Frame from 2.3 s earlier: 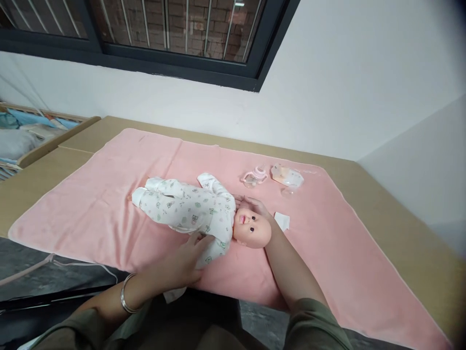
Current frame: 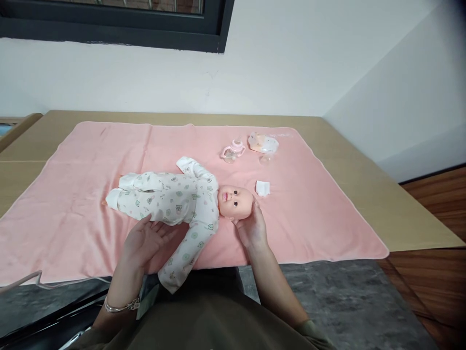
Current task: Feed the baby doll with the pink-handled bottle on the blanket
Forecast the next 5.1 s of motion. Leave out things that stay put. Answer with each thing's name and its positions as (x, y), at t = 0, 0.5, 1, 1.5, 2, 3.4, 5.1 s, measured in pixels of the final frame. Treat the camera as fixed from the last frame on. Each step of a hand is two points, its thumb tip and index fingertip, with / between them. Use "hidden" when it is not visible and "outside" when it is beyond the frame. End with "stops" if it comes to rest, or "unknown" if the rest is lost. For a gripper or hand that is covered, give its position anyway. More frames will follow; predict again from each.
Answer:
baby doll in white patterned onesie: (183, 199) (184, 196) (184, 191) stops
clear plastic bottle cap: (264, 159) (264, 159) (264, 159) (264, 159) (264, 159) hidden (240, 142)
left hand: (155, 214)/(163, 208) (159, 215)/(166, 206) (165, 212)/(170, 202) (157, 214)/(158, 204) (163, 220)/(164, 212) unknown
right hand: (253, 198)/(245, 193) (251, 189)/(247, 185) (245, 175)/(236, 174) (238, 173)/(226, 174) (243, 169)/(233, 173) (259, 157)/(264, 151) (231, 146)/(239, 134)

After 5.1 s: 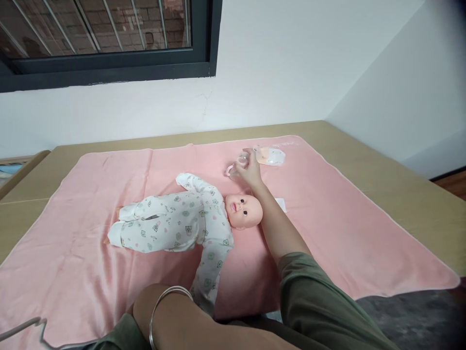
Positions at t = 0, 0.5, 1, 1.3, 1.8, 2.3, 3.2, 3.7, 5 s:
clear plastic bottle cap: (244, 158) (244, 159) (244, 158) (248, 157) (251, 157) (254, 157) stops

